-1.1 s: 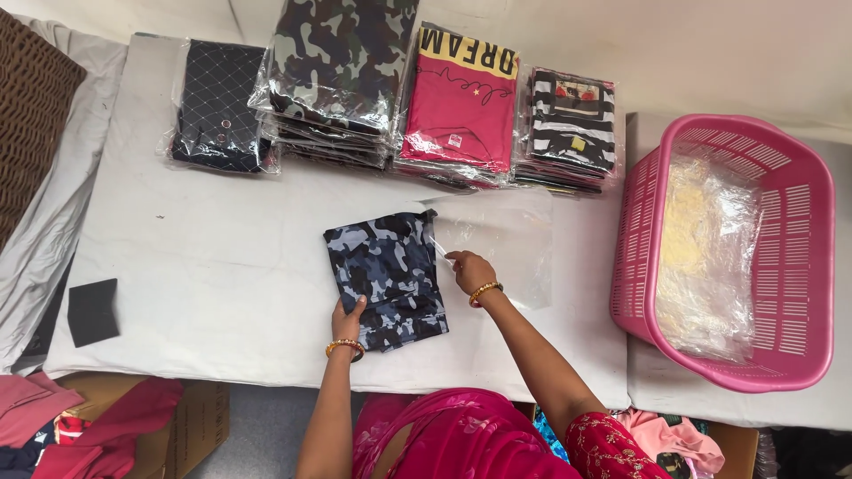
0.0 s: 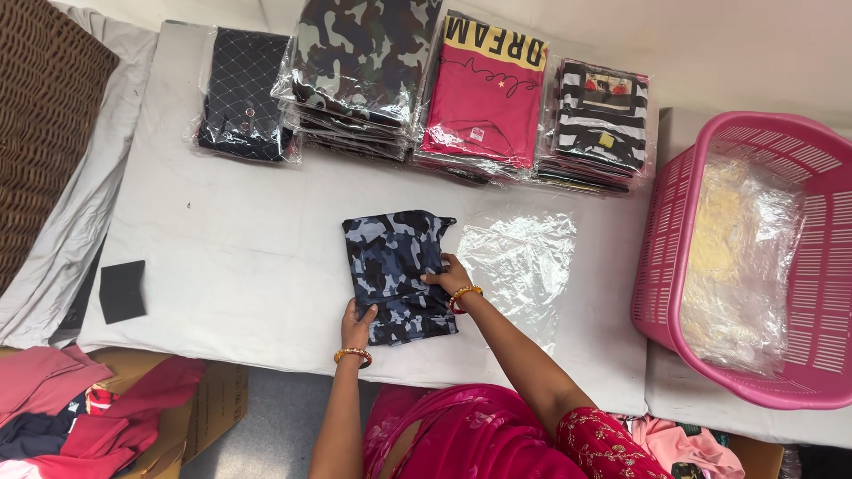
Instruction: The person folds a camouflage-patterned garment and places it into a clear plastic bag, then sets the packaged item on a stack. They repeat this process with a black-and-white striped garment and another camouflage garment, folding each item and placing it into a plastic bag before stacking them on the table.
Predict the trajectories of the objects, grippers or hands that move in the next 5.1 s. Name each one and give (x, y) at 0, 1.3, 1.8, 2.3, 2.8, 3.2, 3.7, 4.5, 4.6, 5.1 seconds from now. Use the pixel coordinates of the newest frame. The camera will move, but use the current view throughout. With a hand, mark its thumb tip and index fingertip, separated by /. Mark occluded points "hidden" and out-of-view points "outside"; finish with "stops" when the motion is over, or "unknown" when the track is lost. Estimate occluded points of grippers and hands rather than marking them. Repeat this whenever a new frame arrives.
blue camouflage garment: (399, 275) (547, 288) (598, 288) (590, 279) (589, 279) (579, 277) (553, 269) (531, 258) (531, 255) (487, 314)
clear plastic bag: (516, 277) (499, 278) (498, 273) (492, 299) (399, 257) (398, 270) (411, 254) (406, 245) (406, 249) (409, 233)
left hand: (377, 305)/(368, 294) (499, 240)/(505, 229) (480, 272)/(469, 254) (459, 265)/(458, 236) (482, 239)/(492, 220) (441, 341)/(450, 305) (476, 299)/(467, 256) (435, 298)/(450, 293) (430, 303)/(442, 298) (435, 289)/(453, 266)
right hand: (422, 279)/(437, 254) (553, 306)/(554, 276) (597, 307)/(612, 282) (589, 297)/(605, 272) (587, 299)/(605, 273) (577, 297)/(599, 267) (559, 293)/(576, 259) (545, 289)/(553, 250) (545, 288)/(554, 249) (530, 341)/(501, 316)

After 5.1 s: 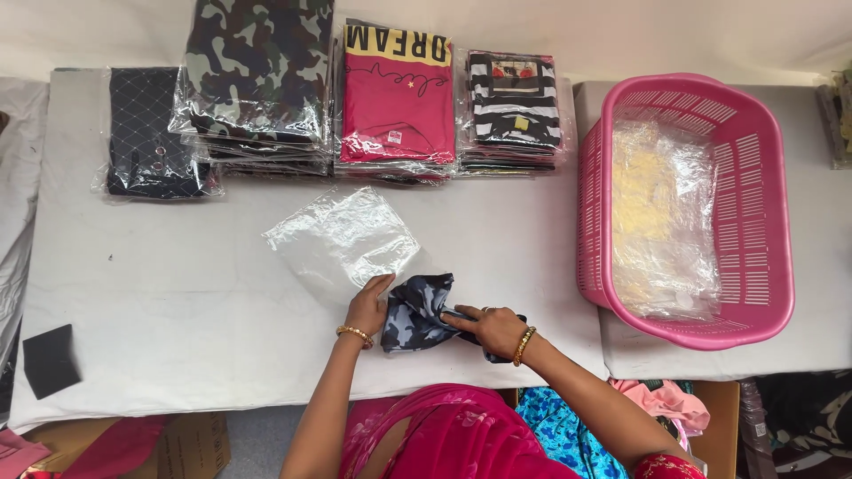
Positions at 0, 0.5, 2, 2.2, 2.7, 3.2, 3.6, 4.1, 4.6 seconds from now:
blue camouflage garment: (430, 315) (434, 313) (419, 327) (414, 320) (407, 268) (419, 270) (415, 269) (411, 270) (418, 263)
clear plastic bag: (349, 250) (380, 249) (329, 273) (360, 268) (395, 262) (402, 264) (398, 265) (395, 260) (406, 258)
left hand: (381, 301)/(395, 274) (386, 308)/(399, 261) (383, 314)/(401, 268) (405, 320)/(429, 282) (440, 333)/(474, 303) (444, 343)/(469, 314) (445, 333)/(464, 306) (448, 337)/(470, 310) (351, 274)/(340, 262)
right hand: (476, 333)/(443, 315) (468, 328)/(442, 288) (446, 344)/(417, 320) (449, 338)/(423, 318) (424, 304)/(416, 263) (427, 349)/(419, 315) (412, 314)/(399, 306) (392, 316)/(374, 271) (395, 278)/(395, 264)

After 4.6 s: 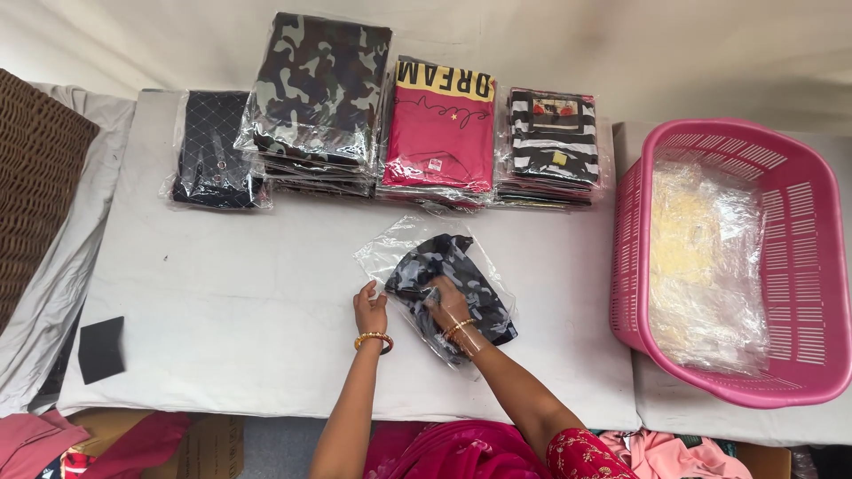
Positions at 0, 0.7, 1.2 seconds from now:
left hand: (384, 293)/(375, 281) (379, 295)/(365, 285) (389, 312)/(391, 301)
right hand: (426, 301)/(428, 287) (407, 309)/(411, 279) (417, 292)/(419, 280)

